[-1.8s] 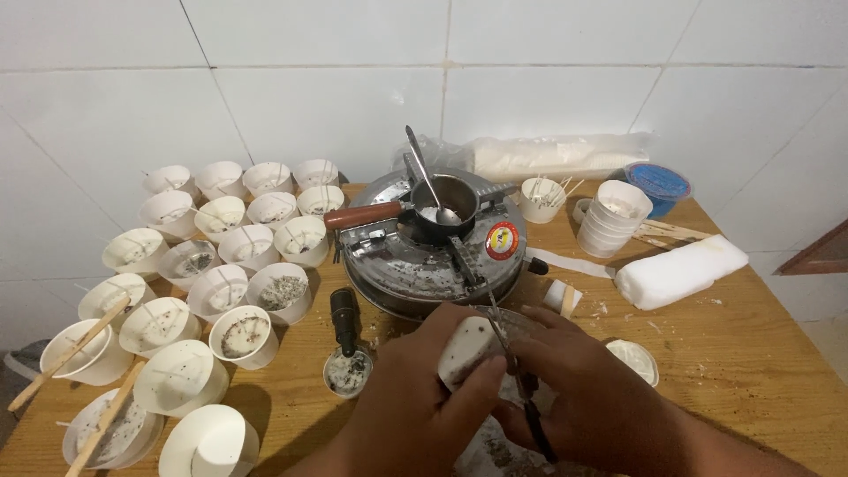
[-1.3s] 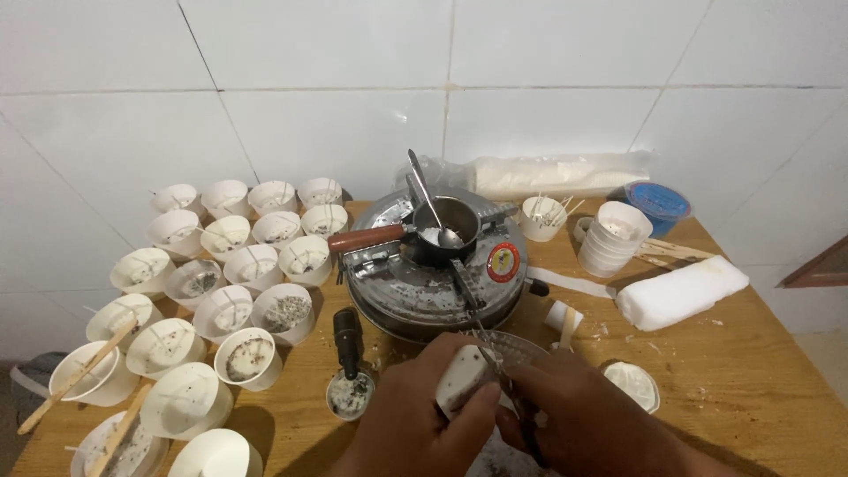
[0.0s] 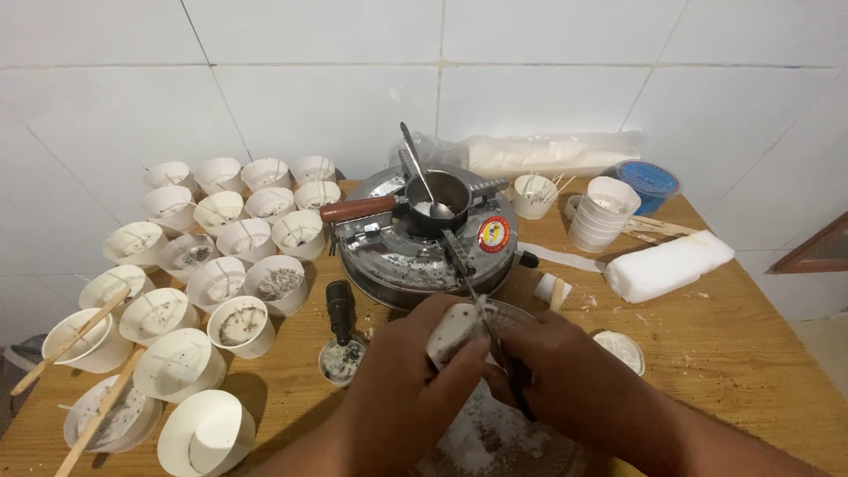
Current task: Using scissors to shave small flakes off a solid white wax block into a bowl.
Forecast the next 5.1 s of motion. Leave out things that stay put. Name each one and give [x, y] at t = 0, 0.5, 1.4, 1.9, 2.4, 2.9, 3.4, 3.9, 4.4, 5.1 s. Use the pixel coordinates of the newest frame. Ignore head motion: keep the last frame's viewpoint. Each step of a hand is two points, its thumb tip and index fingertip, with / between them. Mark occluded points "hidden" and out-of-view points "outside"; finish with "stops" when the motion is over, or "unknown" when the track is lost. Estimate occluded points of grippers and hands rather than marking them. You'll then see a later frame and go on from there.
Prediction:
left hand: [481, 340]/[476, 339] [479, 346]/[481, 329] [483, 344]/[477, 338] [477, 344]/[483, 327] [479, 341]/[482, 330] [479, 344]/[483, 330] [482, 341]/[481, 331] [483, 347]/[487, 321] [480, 345]/[481, 333] [479, 344]/[493, 324]
right hand: [490, 368]/[515, 368] [480, 401]/[501, 377] [490, 378]/[509, 372] [475, 392]/[497, 373] [485, 383]/[500, 371] [478, 399]/[497, 376] [488, 371]/[504, 370] [491, 382]/[503, 370] [489, 373]/[509, 369] [482, 390]/[501, 371]

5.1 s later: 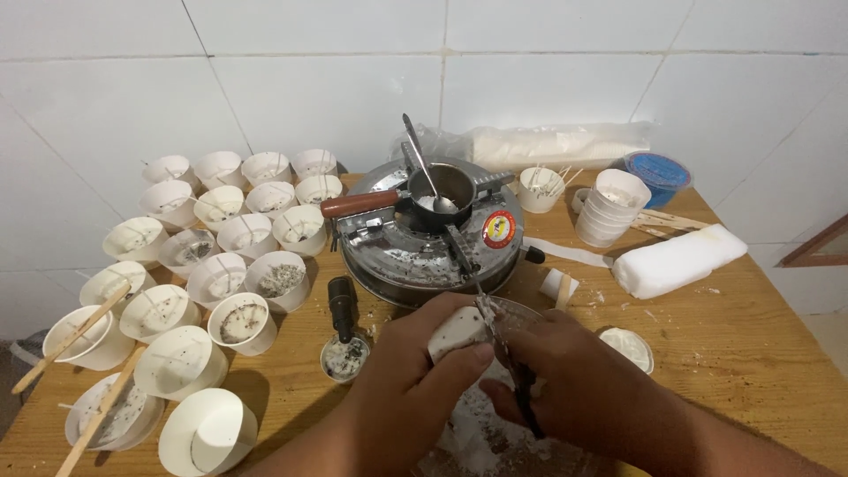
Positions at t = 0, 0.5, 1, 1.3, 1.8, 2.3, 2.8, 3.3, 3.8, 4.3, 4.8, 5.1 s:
right hand: [487, 389]/[506, 369] [490, 370]/[513, 369] [487, 379]/[509, 374] [482, 381]/[493, 364] [488, 369]/[511, 362] [481, 392]/[506, 374] [483, 381]/[501, 369] [489, 377]/[510, 365] [477, 404]/[496, 373] [482, 381]/[503, 364] [478, 399]/[497, 370] [480, 399]/[503, 369]

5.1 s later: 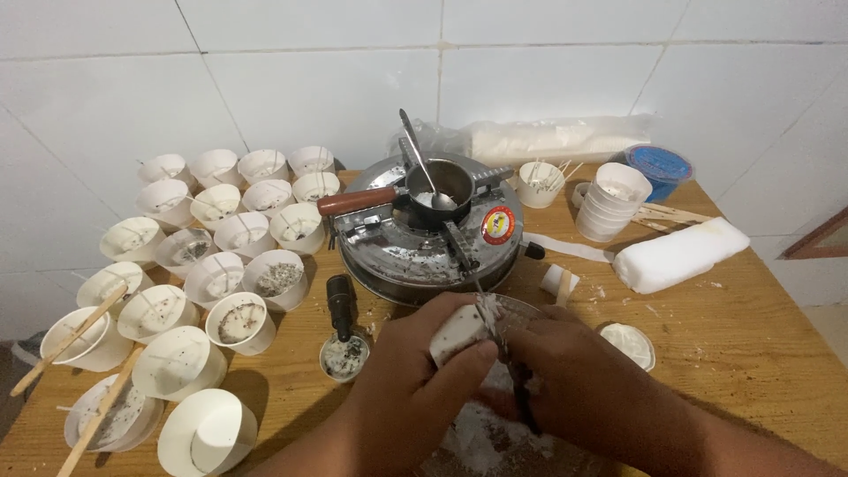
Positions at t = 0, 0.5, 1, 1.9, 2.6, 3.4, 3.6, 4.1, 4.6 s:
speckled white wax block: [458, 334] [460, 335] [457, 334] [473, 341] [466, 338] [464, 333] [458, 331] [467, 334] [506, 338]
black-handled scissors: [506, 354] [507, 356] [505, 357] [516, 364] [511, 364] [510, 372] [505, 361] [517, 368] [542, 328]
left hand: [487, 345]/[497, 317] [488, 344]/[496, 325] [485, 343]/[495, 323] [497, 357]/[508, 334] [493, 346]/[499, 339] [480, 356]/[494, 307] [476, 346]/[491, 307] [482, 356]/[489, 304] [510, 365]/[467, 365]
right hand: [480, 396]/[503, 366] [477, 398]/[496, 365] [476, 389]/[498, 361] [481, 395]/[505, 365] [464, 401]/[480, 357] [471, 407]/[513, 377] [475, 395]/[506, 369] [479, 400]/[500, 369] [504, 375]/[486, 333]

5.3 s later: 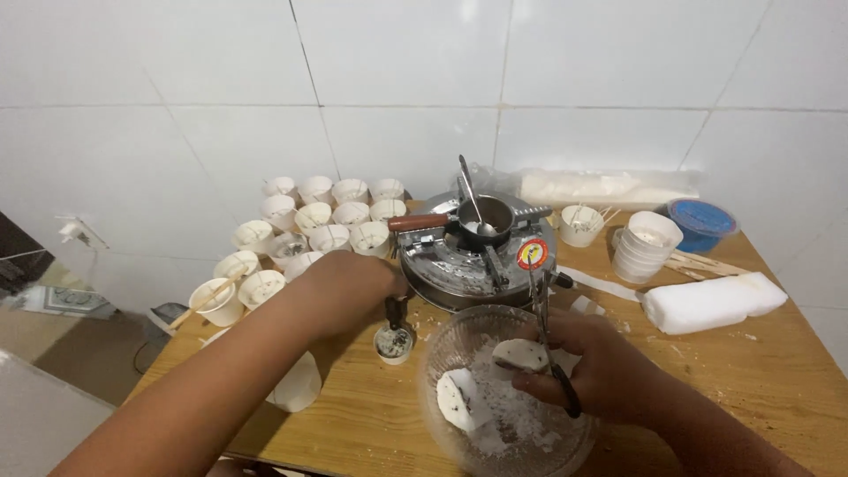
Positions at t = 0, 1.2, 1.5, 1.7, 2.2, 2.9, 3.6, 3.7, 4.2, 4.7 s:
speckled white wax block: [521, 355] [518, 362] [519, 365] [519, 363] [532, 361] [526, 369] [498, 358] [492, 351] [506, 347] [518, 345]
black-handled scissors: [546, 341] [543, 349] [543, 354] [547, 354] [558, 349] [551, 356] [523, 353] [518, 348] [528, 339] [544, 336]
small black cylindrical tool: [395, 309] [396, 309] [393, 270] [321, 236] [95, 345] [104, 344] [151, 369] [151, 369] hidden hidden
left hand: [382, 307]/[378, 307] [385, 300]/[404, 300] [391, 283]/[393, 278] [322, 258]/[329, 234] [121, 366]/[113, 337] [133, 365]/[114, 326] [453, 316]/[450, 287] [480, 286]/[476, 282] [507, 314]/[499, 303] [526, 345]/[527, 321]
right hand: [512, 380]/[511, 356] [508, 389]/[502, 358] [510, 388]/[497, 352] [514, 389]/[506, 356] [528, 389]/[520, 351] [523, 399]/[525, 365] [493, 381]/[488, 350] [486, 374]/[481, 345] [497, 371]/[490, 330] [516, 361]/[523, 349]

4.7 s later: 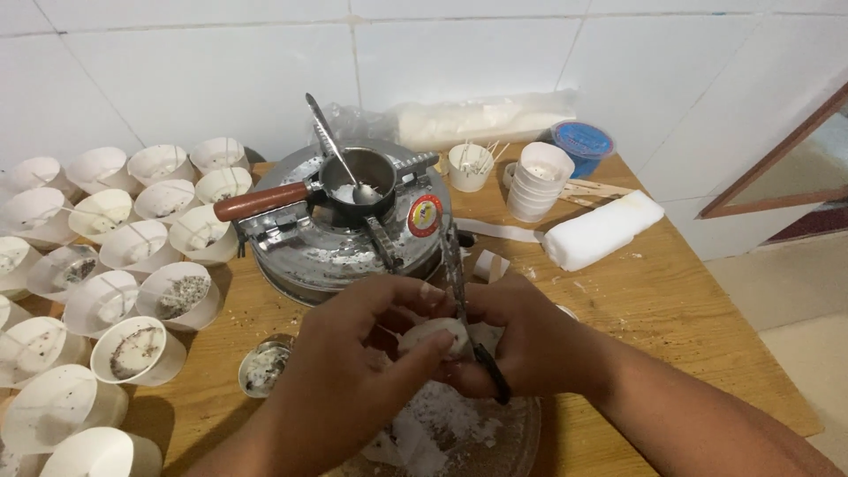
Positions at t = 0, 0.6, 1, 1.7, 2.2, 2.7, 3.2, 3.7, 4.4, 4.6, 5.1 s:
speckled white wax block: [435, 341] [427, 310] [419, 297] [391, 295] [386, 294] [392, 292] [395, 290] [395, 290] [397, 301] [397, 302] [376, 290]
black-handled scissors: [465, 321] [472, 296] [470, 324] [457, 325] [445, 316] [447, 325] [451, 320] [449, 334] [449, 337] [451, 322] [451, 335]
left hand: [445, 339]/[440, 304] [437, 329]/[425, 276] [424, 311]/[420, 264] [402, 308]/[401, 259] [398, 302]/[401, 260] [403, 298]/[408, 261] [409, 303]/[408, 258] [411, 305]/[409, 250] [421, 309]/[402, 283] [420, 312]/[398, 286] [378, 285]/[370, 272]
right hand: [436, 364]/[442, 343] [430, 349]/[433, 307] [430, 367]/[452, 325] [423, 355]/[451, 331] [419, 355]/[424, 320] [416, 389]/[430, 348] [415, 364]/[456, 349] [416, 402]/[429, 346] [412, 391]/[434, 354] [423, 358]/[465, 349] [424, 384]/[459, 355]

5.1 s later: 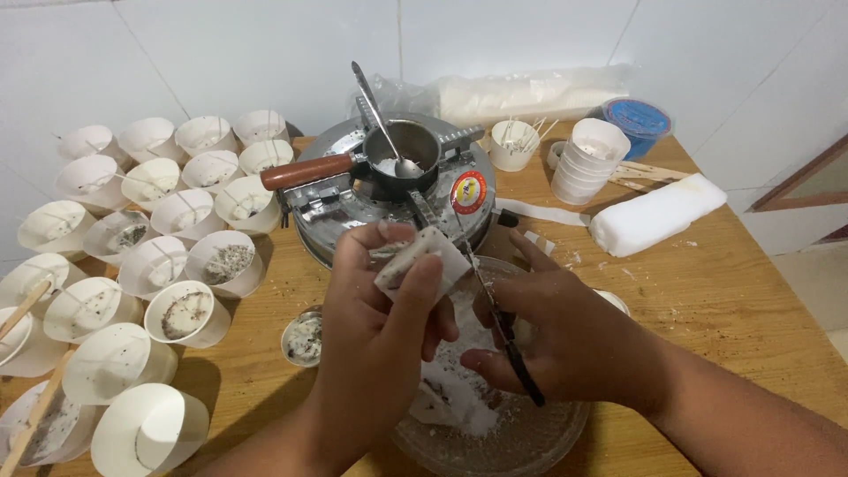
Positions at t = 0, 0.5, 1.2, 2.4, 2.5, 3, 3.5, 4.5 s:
speckled white wax block: [423, 266] [427, 274] [429, 282] [422, 281] [423, 281] [426, 282] stops
left hand: [427, 261]/[415, 248] [447, 277]/[448, 226] [450, 285]/[450, 236] [442, 282]/[450, 241] [442, 281]/[449, 242] [445, 280]/[457, 242] [447, 281]/[452, 238] [446, 285]/[458, 244]
right hand: [467, 365]/[503, 337] [463, 365]/[501, 337] [483, 345]/[505, 333] [498, 326]/[511, 322] [498, 344]/[496, 325] [501, 340]/[494, 322] [492, 358]/[496, 334] [491, 321]/[513, 332]

